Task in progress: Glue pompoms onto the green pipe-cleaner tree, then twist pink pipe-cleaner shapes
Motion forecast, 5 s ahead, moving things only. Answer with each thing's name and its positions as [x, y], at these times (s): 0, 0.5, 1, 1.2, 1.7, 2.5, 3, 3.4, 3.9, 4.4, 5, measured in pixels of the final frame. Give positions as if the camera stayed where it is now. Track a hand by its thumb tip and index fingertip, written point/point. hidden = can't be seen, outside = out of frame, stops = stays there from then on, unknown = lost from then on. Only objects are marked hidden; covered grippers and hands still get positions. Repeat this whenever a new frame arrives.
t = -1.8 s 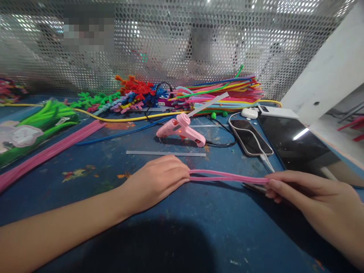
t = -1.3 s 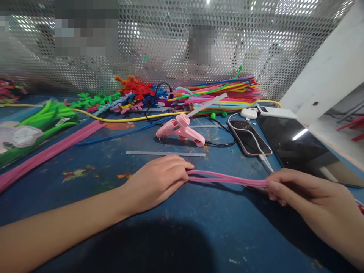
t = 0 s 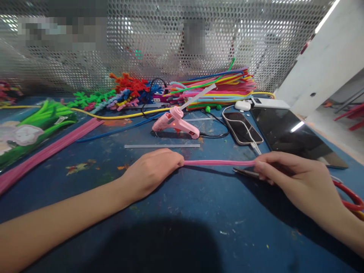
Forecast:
pink pipe cleaner: hidden hidden hidden hidden outside [280, 158] [263, 155] [263, 218] outside outside [245, 195]
left hand: [177, 166]/[182, 168] [179, 160]/[175, 167] [167, 160]/[163, 161] [94, 139]/[96, 136] [2, 118]/outside [236, 210]/[231, 198] [193, 155]/[201, 153] [218, 177]/[223, 172] [236, 202]/[225, 192] [235, 200]/[234, 190] [207, 163]/[204, 164]
right hand: [255, 163]/[253, 168] [254, 169]/[252, 171] [257, 166]/[253, 165] [254, 166]/[250, 163] [250, 173]/[245, 160] [299, 147]/[291, 152] [284, 144]/[275, 145] [279, 169]/[265, 174] [250, 215]/[248, 233] [244, 223]/[240, 239] [259, 198]/[253, 167]

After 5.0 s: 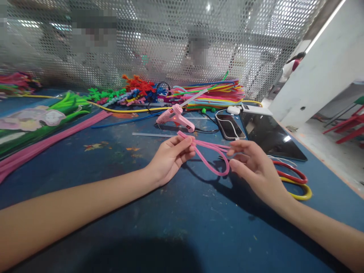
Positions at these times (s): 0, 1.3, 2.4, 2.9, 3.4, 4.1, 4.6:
pink pipe cleaner: [222, 168] [206, 152] [206, 147] [209, 148] stops
pink pipe cleaner: hidden hidden hidden hidden hidden [205, 194] [252, 146]
pink pipe cleaner: hidden hidden hidden hidden hidden [196, 196] [140, 146]
left hand: [195, 141]/[193, 142] [187, 136]/[188, 138] [188, 136]/[188, 138] [102, 122]/[94, 127] unknown
right hand: [227, 163]/[228, 147] [231, 169]/[228, 170] [233, 157]/[248, 166] [229, 158]/[228, 149] [231, 157]/[229, 153] [223, 199]/[209, 185] [281, 130]/[272, 138]

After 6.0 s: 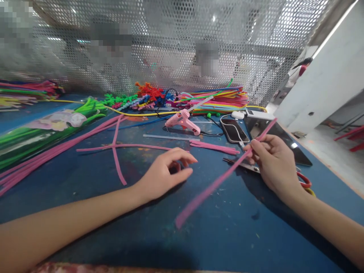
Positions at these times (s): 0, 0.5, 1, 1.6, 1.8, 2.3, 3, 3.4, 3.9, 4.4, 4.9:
pink pipe cleaner: [234, 166] [237, 158] [233, 175] [211, 177] [210, 176] [217, 179] [211, 154] [205, 154] stops
left hand: [191, 170]/[196, 163] [193, 178]/[194, 177] [192, 166]/[191, 171] [202, 179]/[205, 177] [204, 181]/[204, 177] [200, 196]/[206, 201] [185, 151]/[183, 154] [182, 145]/[179, 148] stops
right hand: [251, 141]/[255, 141] [258, 137]/[257, 135] [253, 145]/[251, 139] [221, 185]/[216, 186] [222, 182]/[217, 183] [224, 173]/[222, 169] [236, 158]/[237, 155] [232, 169]/[228, 171] [228, 171]/[228, 172] [228, 168]/[229, 167] [227, 168]/[222, 162]

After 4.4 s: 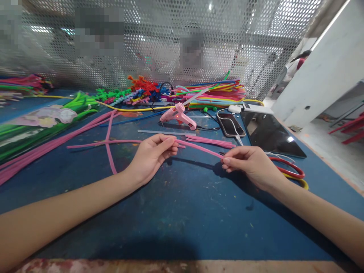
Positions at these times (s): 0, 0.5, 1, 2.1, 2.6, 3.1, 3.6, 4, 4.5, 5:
pink pipe cleaner: [199, 148] [199, 150] [199, 149] [211, 141] stops
pink pipe cleaner: [125, 141] [125, 141] [125, 141] [128, 142] [167, 174] [226, 139] [215, 192] [221, 233] [210, 236] [194, 159]
left hand: [177, 140]/[174, 143] [177, 140]/[174, 144] [178, 140]/[175, 144] [172, 146]/[170, 150] [199, 188]/[199, 189] [181, 152]/[188, 153] [185, 150]/[184, 152] [206, 182]/[205, 180] [205, 177]/[205, 181] [174, 137]/[172, 139]
right hand: [223, 162]/[224, 161] [222, 162]/[218, 156] [222, 160]/[219, 159] [237, 146]/[232, 139] [225, 206]/[208, 204] [283, 114]/[276, 112] [239, 142]/[243, 140] [203, 179]/[207, 182] [199, 181]/[208, 180] [212, 174]/[214, 181]

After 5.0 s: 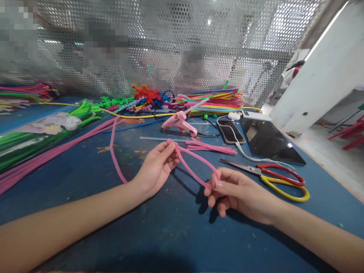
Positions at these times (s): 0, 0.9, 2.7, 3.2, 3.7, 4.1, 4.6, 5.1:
pink pipe cleaner: [196, 167] [199, 180] [210, 149] stops
pink pipe cleaner: [111, 149] [111, 149] hidden [120, 149] [156, 168] [161, 177] [160, 182] [210, 165]
left hand: [177, 145]/[175, 146] [185, 150]/[183, 151] unknown
right hand: [215, 182]/[216, 189] [219, 214]/[215, 217] [235, 155]/[230, 148] unknown

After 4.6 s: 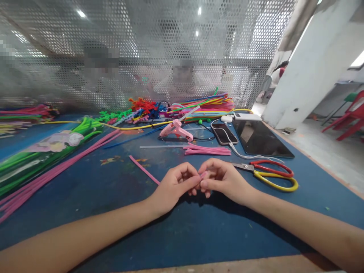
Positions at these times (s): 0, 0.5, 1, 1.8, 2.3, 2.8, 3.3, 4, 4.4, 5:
pink pipe cleaner: [162, 184] [206, 165] [222, 151] [200, 173] [199, 172] [201, 179] [202, 178] [198, 179] [200, 180] [187, 207]
left hand: [205, 178]/[198, 182] [199, 173]/[200, 173] [192, 163]/[191, 161] [202, 177]/[202, 183] [203, 176]/[205, 184] [206, 184]/[206, 191] [205, 183]/[206, 186] [203, 178]/[205, 180] [201, 179]/[205, 173] [206, 217]/[232, 189]
right hand: [202, 185]/[201, 178] [249, 125]/[250, 130] [262, 117]/[261, 120] [201, 175]/[206, 174] [199, 178]/[207, 174] [202, 191]/[204, 173] [203, 195]/[205, 178] [198, 188]/[206, 187] [197, 187]/[199, 193] [194, 215]/[191, 222]

